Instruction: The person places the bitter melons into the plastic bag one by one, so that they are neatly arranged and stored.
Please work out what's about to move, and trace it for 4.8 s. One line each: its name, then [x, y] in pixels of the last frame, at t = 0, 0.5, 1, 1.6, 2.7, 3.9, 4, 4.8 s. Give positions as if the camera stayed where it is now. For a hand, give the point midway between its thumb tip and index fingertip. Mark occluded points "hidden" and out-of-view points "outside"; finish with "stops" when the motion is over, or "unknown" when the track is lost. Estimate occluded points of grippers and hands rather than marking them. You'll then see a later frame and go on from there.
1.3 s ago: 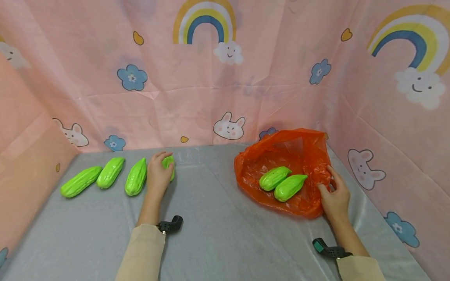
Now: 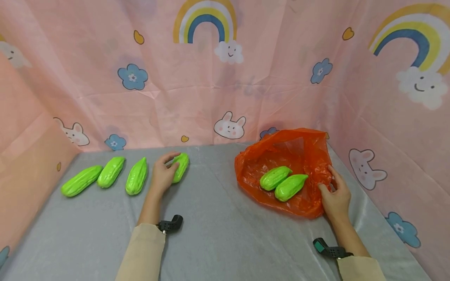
green bitter melon: [179, 168] [176, 168] [175, 167] [178, 166] [189, 164] [213, 162] [217, 162] [243, 163]
left hand: [186, 157] [179, 156] [183, 157] [184, 156] [196, 154] [221, 153] [225, 153] [252, 155]

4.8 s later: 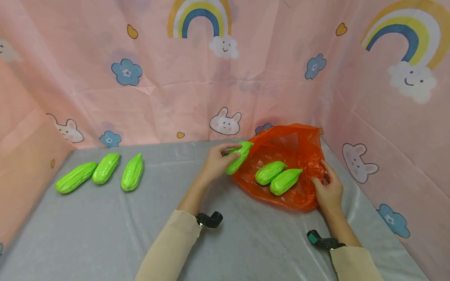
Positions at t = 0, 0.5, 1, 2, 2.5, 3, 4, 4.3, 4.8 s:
green bitter melon: [238, 158] [246, 155] [257, 159] [265, 168] [262, 166] [262, 166] stops
left hand: [247, 150] [257, 149] [269, 153] [276, 160] [271, 156] [271, 158] [269, 161] stops

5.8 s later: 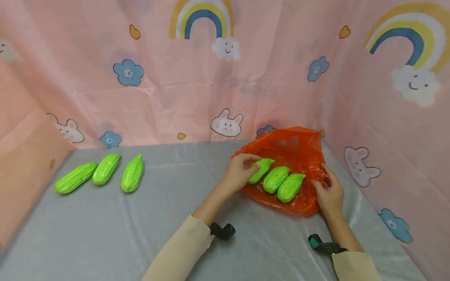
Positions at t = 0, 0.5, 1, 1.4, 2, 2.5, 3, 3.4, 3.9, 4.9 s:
left hand: [266, 162] [248, 158] [221, 151] [194, 140] [190, 143] [178, 145] [167, 147] [153, 146] [138, 151] [145, 158]

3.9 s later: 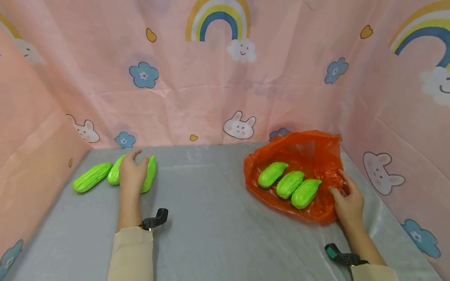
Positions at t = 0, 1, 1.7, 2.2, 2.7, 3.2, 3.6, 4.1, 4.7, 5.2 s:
green bitter melon: [147, 175] [154, 174] [157, 177] [167, 168] [173, 159] [181, 161] [193, 161] [211, 160] [238, 160] [258, 161]
left hand: [151, 152] [158, 160] [168, 165] [177, 155] [180, 146] [189, 149] [203, 150] [223, 148] [250, 149] [270, 149]
right hand: [340, 175] [342, 174] [345, 173] [347, 171] [348, 170] [348, 169] [345, 170] stops

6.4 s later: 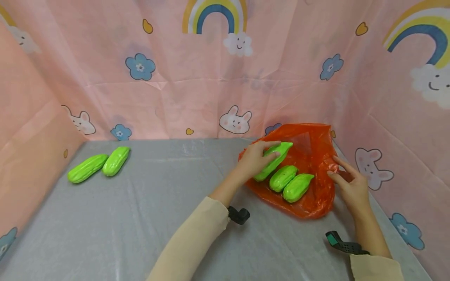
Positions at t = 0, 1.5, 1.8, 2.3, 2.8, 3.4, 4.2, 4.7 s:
green bitter melon: [275, 157] [277, 167] stops
left hand: [286, 148] [290, 159] [288, 158] [276, 154] [251, 147] [222, 144] [196, 146] [175, 140]

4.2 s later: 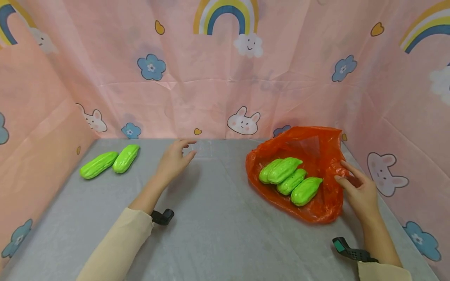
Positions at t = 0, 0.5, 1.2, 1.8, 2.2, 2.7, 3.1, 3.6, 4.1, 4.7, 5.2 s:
green bitter melon: [126, 158] [126, 158] [126, 158] [126, 158] [125, 157] [123, 156] [124, 155] [127, 152] [136, 148] [150, 144] [163, 141]
left hand: [204, 146] [183, 140] [165, 142] [147, 142] [143, 147] [139, 151] [138, 152] [141, 148] [148, 144] [160, 140] [173, 137]

